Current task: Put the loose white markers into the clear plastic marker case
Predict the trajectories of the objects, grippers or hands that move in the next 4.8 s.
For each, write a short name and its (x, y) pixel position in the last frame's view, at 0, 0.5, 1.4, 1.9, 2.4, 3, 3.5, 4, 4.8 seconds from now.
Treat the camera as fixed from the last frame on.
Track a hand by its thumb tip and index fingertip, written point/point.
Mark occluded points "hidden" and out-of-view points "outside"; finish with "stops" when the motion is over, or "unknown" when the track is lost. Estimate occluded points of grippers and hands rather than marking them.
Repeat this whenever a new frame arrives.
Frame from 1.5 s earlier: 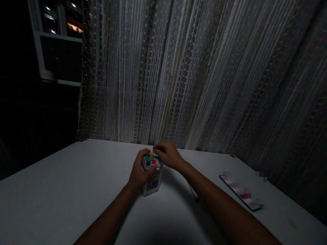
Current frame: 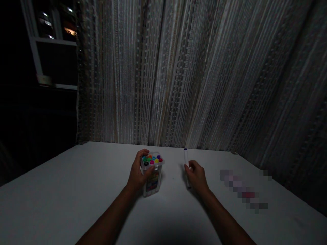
white marker with blue caps: (186, 168) (177, 172) (180, 183) (179, 184) (180, 179) (206, 146) (181, 173) (180, 174) (177, 151)
right hand: (185, 165)/(186, 166) (177, 163)/(186, 150) (175, 174)/(178, 159) (175, 175)/(178, 160) (174, 170)/(175, 154) (196, 145)/(205, 126) (178, 164)/(182, 152) (176, 165)/(179, 153) (168, 145)/(163, 134)

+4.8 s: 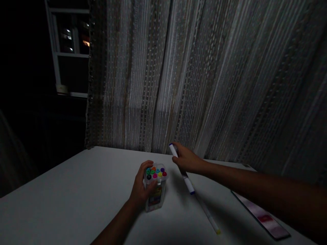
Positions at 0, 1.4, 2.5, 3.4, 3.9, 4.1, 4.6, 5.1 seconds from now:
clear plastic marker case: (155, 190) (157, 193) (156, 194) (154, 195) (154, 196) (154, 196) (156, 198) (157, 195)
white marker with blue caps: (182, 169) (179, 196) (186, 154) (158, 165) (157, 166) stops
white marker with yellow caps: (208, 214) (208, 214) (208, 214) (208, 214) (208, 214) (208, 214) (208, 214) (203, 209)
right hand: (173, 158)/(168, 145) (178, 183)/(179, 168) (186, 151)/(195, 136) (157, 160)/(155, 158) (157, 167)/(154, 167) (156, 167)/(152, 168) (155, 168)/(154, 169) (180, 180)/(176, 173)

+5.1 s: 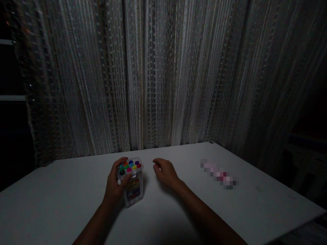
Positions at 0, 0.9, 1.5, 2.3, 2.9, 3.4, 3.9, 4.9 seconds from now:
clear plastic marker case: (132, 185) (132, 183) (131, 183) (129, 184) (130, 185) (132, 183) (146, 174) (147, 173)
white marker with yellow caps: (173, 180) (173, 180) (143, 135) (122, 155) (128, 159) hidden hidden hidden
left hand: (130, 172)/(126, 161) (130, 171)/(126, 161) (129, 172)/(126, 159) (129, 171)/(126, 158) (129, 171)/(126, 159) (130, 170)/(126, 158) (147, 182)/(147, 170) (149, 188)/(150, 172)
right hand: (155, 165)/(151, 161) (171, 176)/(171, 175) (143, 129)/(142, 127) (132, 148)/(130, 151) (136, 157)/(133, 158) (146, 162)/(143, 157) (144, 189)/(147, 169) (147, 190)/(150, 169)

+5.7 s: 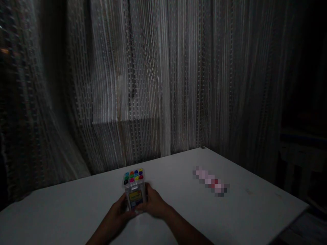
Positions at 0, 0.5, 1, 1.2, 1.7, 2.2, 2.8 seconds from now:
clear plastic marker case: (135, 191) (136, 191) (135, 191) (135, 191) (137, 188) (143, 176) (143, 164)
right hand: (135, 212)/(139, 187) (135, 212)/(139, 187) (134, 212)/(138, 187) (134, 212)/(138, 187) (133, 207)/(142, 178) (137, 188)/(146, 170) (141, 173)/(143, 162)

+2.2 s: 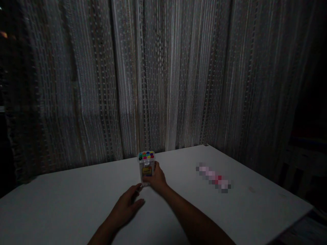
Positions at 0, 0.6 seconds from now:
clear plastic marker case: (148, 168) (147, 157)
right hand: (142, 179)/(151, 163) (145, 165)/(147, 155)

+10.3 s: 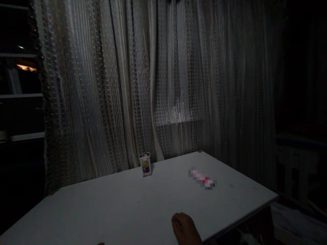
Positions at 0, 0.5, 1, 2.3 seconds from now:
right hand: (176, 219)/(172, 225) (177, 220)/(173, 226) (160, 191)/(157, 185) (145, 159)/(146, 158)

